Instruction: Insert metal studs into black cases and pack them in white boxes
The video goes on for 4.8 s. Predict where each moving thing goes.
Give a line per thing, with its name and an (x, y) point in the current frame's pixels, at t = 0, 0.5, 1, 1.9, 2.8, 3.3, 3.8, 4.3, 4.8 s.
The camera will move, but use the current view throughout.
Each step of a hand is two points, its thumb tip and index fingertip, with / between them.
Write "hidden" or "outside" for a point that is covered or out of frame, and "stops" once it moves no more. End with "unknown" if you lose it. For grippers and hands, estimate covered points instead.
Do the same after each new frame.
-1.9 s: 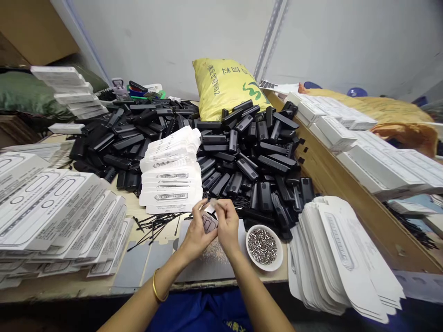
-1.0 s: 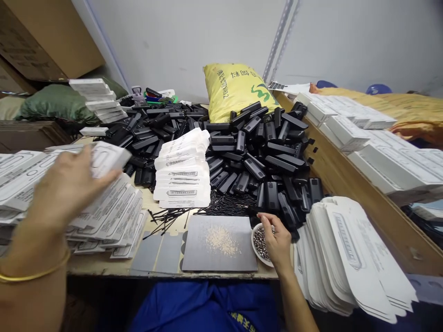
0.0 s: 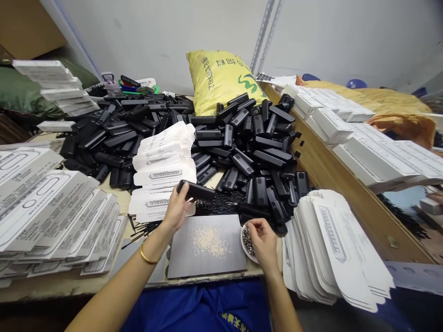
white printed box: (158, 211) (158, 211) (158, 211) (159, 206) (192, 250) (200, 262) (191, 267) (181, 226) (180, 225)
black plastic case: (196, 191) (201, 214) (199, 215) (218, 205) (218, 205) (218, 205) (218, 205) (221, 206) (212, 204)
left hand: (191, 185)/(195, 183) (187, 205)/(194, 203) (187, 206)/(194, 205) (183, 204)/(182, 196) (203, 221)/(203, 205) (210, 226)/(199, 209) (201, 229)/(196, 210) (186, 229)/(180, 209) (183, 235)/(188, 211)
right hand: (248, 223)/(248, 226) (223, 219)/(224, 220) (224, 222)/(220, 225) (201, 210)/(199, 213) (211, 211)/(214, 206) (213, 211)/(214, 216) (214, 224)/(213, 222) (221, 216)/(224, 206) (225, 208)/(223, 206)

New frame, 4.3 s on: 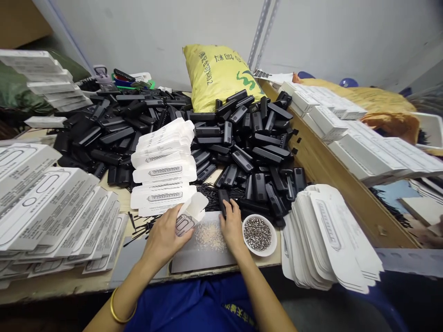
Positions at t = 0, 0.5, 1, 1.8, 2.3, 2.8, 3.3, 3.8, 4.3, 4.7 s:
white printed box: (184, 221) (184, 221) (189, 219) (207, 208) (207, 209) (210, 210) (208, 213) (5, 186) (42, 182) (42, 182)
black plastic case: (224, 201) (217, 199) (189, 216) (205, 206) hidden hidden hidden hidden hidden hidden
left hand: (189, 225)/(183, 205) (187, 230)/(190, 207) (192, 229)/(192, 205) (209, 220)/(204, 196) (213, 212)/(206, 191) (217, 214)/(211, 193) (213, 220)/(206, 196) (78, 176)/(47, 161) unknown
right hand: (223, 212)/(225, 202) (228, 203)/(226, 202) (209, 196)/(210, 199) (219, 204)/(223, 198) (203, 214)/(202, 215) (214, 203)/(212, 198) (210, 218)/(208, 203) (249, 212)/(248, 204) (251, 230)/(250, 233) (252, 228)/(250, 232)

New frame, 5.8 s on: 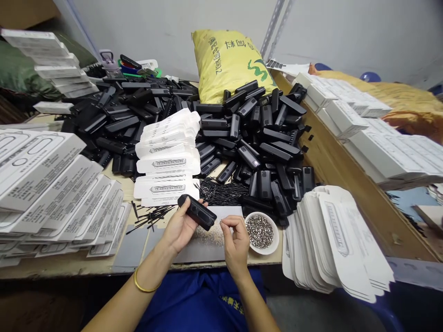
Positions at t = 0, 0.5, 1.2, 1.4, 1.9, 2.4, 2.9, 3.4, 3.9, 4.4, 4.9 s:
white printed box: (166, 189) (166, 189) (166, 189) (166, 190) (176, 200) (208, 235) (207, 247) (202, 240) (168, 196) (182, 215) (188, 204)
black plastic case: (197, 212) (199, 211) (224, 195) (227, 185) (227, 185) (227, 185) (227, 185) (227, 185) (225, 186) (213, 207) (187, 202)
left hand: (191, 199)/(196, 199) (191, 202)/(195, 200) (225, 190)/(222, 181) (179, 195)/(179, 182) (191, 201)/(193, 201) (217, 210)/(211, 191) (220, 218)/(204, 194) (208, 226)/(201, 197) (182, 199)/(174, 180) (191, 223)/(193, 203) (196, 214)/(187, 194)
right hand: (224, 223)/(222, 225) (222, 223)/(217, 225) (246, 200)/(244, 201) (199, 200)/(198, 201) (203, 189)/(205, 190) (221, 200)/(219, 196) (218, 196)/(220, 201) (223, 207)/(220, 206) (222, 198)/(226, 187) (228, 212)/(217, 200) (217, 194)/(216, 194)

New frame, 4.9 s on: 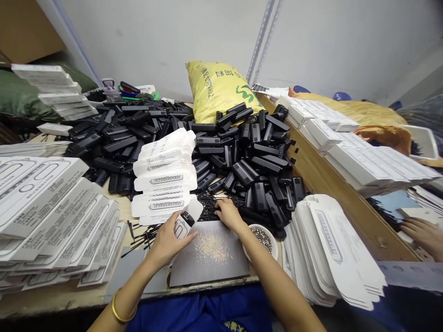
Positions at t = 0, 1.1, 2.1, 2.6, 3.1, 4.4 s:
white printed box: (186, 220) (205, 217) (206, 223) (177, 210) outside outside
left hand: (195, 231)/(186, 210) (210, 225)/(200, 201) (213, 228)/(206, 204) (188, 216)/(175, 192) unknown
right hand: (215, 208)/(214, 209) (211, 218)/(204, 222) (209, 221)/(204, 218) (229, 226)/(228, 209) (253, 239)/(251, 241) (224, 231)/(221, 233)

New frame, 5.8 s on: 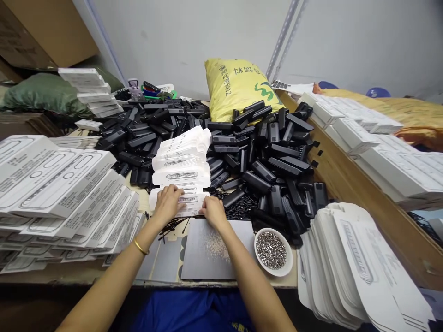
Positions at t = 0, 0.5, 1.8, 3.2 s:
white printed box: (180, 201) (213, 244) (226, 238) (212, 208)
black plastic case: (233, 197) (233, 197) (233, 197) (210, 208)
left hand: (190, 202)/(188, 196) (220, 225)/(227, 219) unknown
right hand: (202, 210)/(203, 208) (234, 207)/(239, 206) (238, 213)/(234, 214) (233, 209)/(233, 213)

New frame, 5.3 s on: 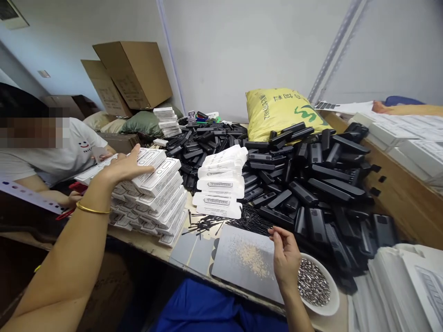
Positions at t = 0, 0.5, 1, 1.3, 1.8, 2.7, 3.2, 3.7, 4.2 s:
black plastic case: hidden hidden (267, 192) (265, 197) (254, 209) (250, 218) (250, 216) (251, 216) (254, 217)
right hand: (276, 233)/(274, 228) (279, 240)/(278, 237) (301, 264)/(296, 264) (299, 266)/(295, 270) (292, 245)/(291, 246) (270, 235)/(270, 236) (271, 237)/(266, 239) (271, 239)/(269, 237) (274, 245)/(269, 251)

